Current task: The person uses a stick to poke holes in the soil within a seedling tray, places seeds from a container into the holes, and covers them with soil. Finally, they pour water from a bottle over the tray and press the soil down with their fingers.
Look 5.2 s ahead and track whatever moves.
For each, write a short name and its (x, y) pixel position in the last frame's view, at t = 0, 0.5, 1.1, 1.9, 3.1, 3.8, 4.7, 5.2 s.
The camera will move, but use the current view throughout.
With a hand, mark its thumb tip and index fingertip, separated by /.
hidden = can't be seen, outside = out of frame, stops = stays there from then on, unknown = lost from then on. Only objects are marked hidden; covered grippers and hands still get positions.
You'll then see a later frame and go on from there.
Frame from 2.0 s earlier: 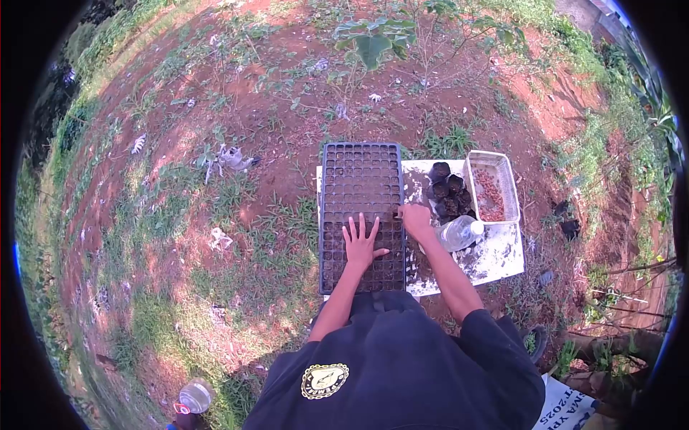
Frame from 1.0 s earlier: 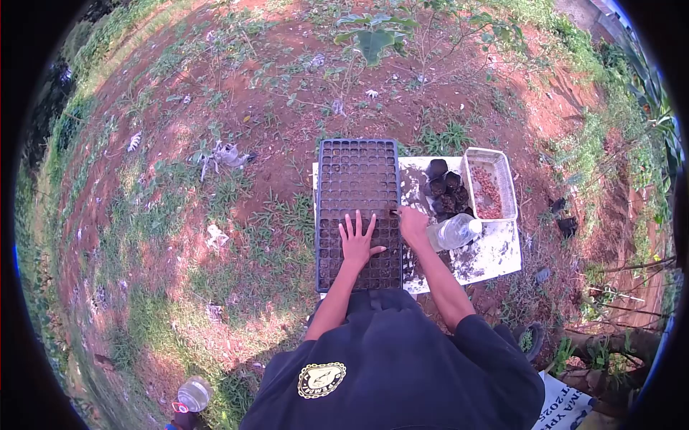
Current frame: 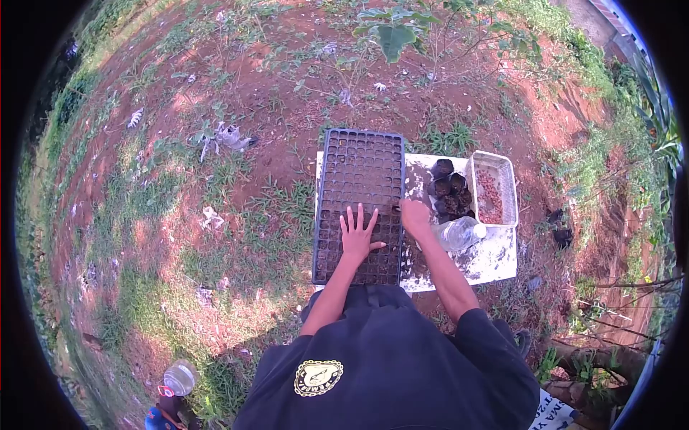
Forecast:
thin wooden stick: (397, 209) (398, 209) (397, 211) (398, 212) (402, 216) (402, 219) (413, 262) (419, 268)
right hand: (404, 206)/(406, 207) (407, 208)/(404, 209) (404, 209)/(405, 209) (405, 207)/(407, 206) (405, 223)/(407, 222) (407, 228)/(409, 228) (426, 269)/(427, 263) (441, 280)/(440, 276)

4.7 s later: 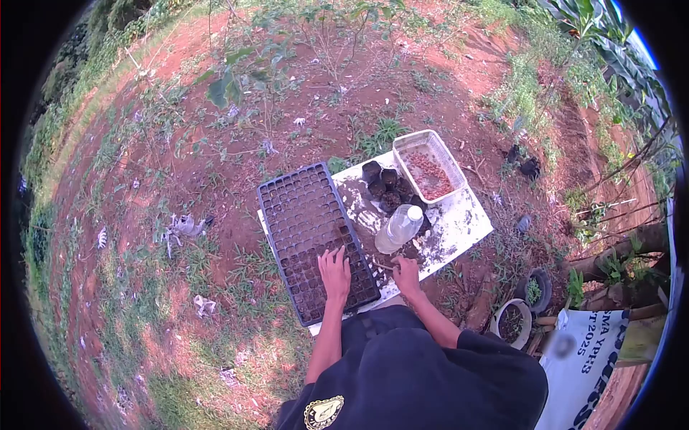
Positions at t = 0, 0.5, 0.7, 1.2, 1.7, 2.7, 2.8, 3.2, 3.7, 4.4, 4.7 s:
thin wooden stick: (384, 267) (391, 270) (394, 271) (392, 275) (399, 265) (414, 257) (414, 258) (395, 269) (388, 268) stops
small reddish seed: hidden hidden hidden hidden hidden (432, 178) (433, 183) (443, 190) (368, 212) (346, 231) (345, 230)
left hand: (348, 261)/(342, 247) (375, 263)/(369, 268) (380, 260)/(373, 270) (391, 266)/(388, 274) (412, 257)/(408, 256) (429, 251)/(422, 248) (430, 252)/(422, 249) (418, 267)/(413, 262) (369, 263)/(366, 258) (347, 261)/(332, 242) (346, 260)/(332, 242)
right hand: (397, 267)/(394, 262) (415, 270)/(414, 267) (423, 257)/(422, 254) (449, 206)/(446, 202) (431, 173)/(429, 170) (432, 180)/(431, 178) (435, 185)/(434, 183) (443, 190)/(443, 188) (372, 211)/(373, 204) (346, 231)/(347, 229) (346, 230)/(347, 228)

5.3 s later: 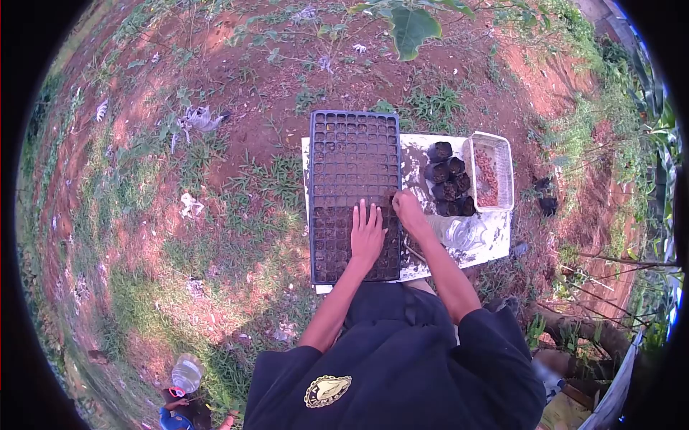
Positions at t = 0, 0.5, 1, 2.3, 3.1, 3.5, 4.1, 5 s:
right hand: (396, 202)/(396, 201) (400, 199)/(398, 199) (396, 201)/(396, 200) (396, 202)/(396, 198) (394, 204)/(397, 201) (404, 200)/(405, 196) (396, 206)/(399, 200) (410, 210)/(411, 201)

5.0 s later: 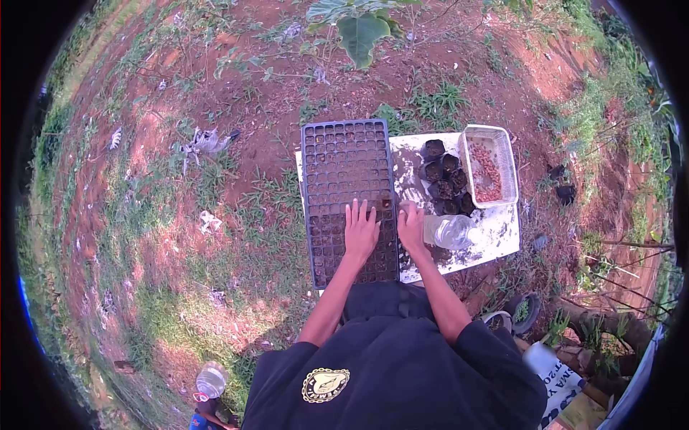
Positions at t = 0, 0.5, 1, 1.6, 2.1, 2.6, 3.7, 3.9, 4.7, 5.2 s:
clear plastic water bottle with white cap: (450, 231) (450, 231) (450, 231) (450, 231) (450, 231) (450, 231) (445, 226) (444, 221) (430, 182) (427, 182)
right hand: (402, 213)/(403, 204) (398, 224)/(399, 211) (399, 227)/(398, 214) (400, 213)/(397, 188) (401, 214)/(392, 189) (399, 214)/(391, 192) (419, 231)/(439, 226) (420, 227)/(439, 220) (406, 198)/(429, 180) (405, 221)/(400, 200)

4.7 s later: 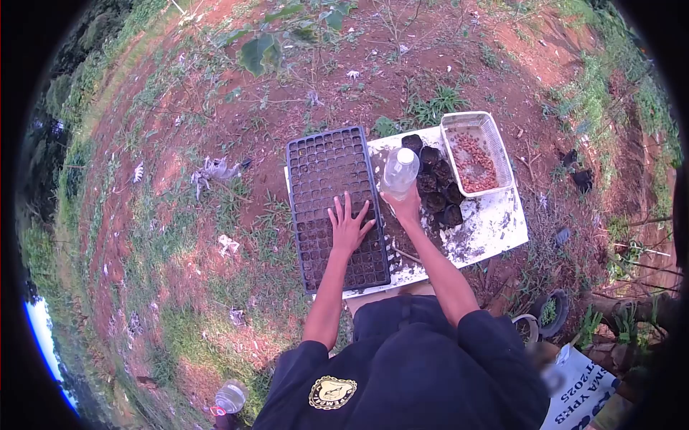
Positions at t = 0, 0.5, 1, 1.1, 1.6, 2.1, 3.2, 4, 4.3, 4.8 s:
right hand: (383, 194)/(406, 175) (387, 219)/(379, 198) (388, 220)/(372, 200) (385, 224)/(371, 205) (372, 222)/(365, 207) (367, 222)/(360, 206) (373, 218)/(373, 201) (375, 216)/(370, 201) (382, 213)/(377, 198) (398, 207)/(402, 194)

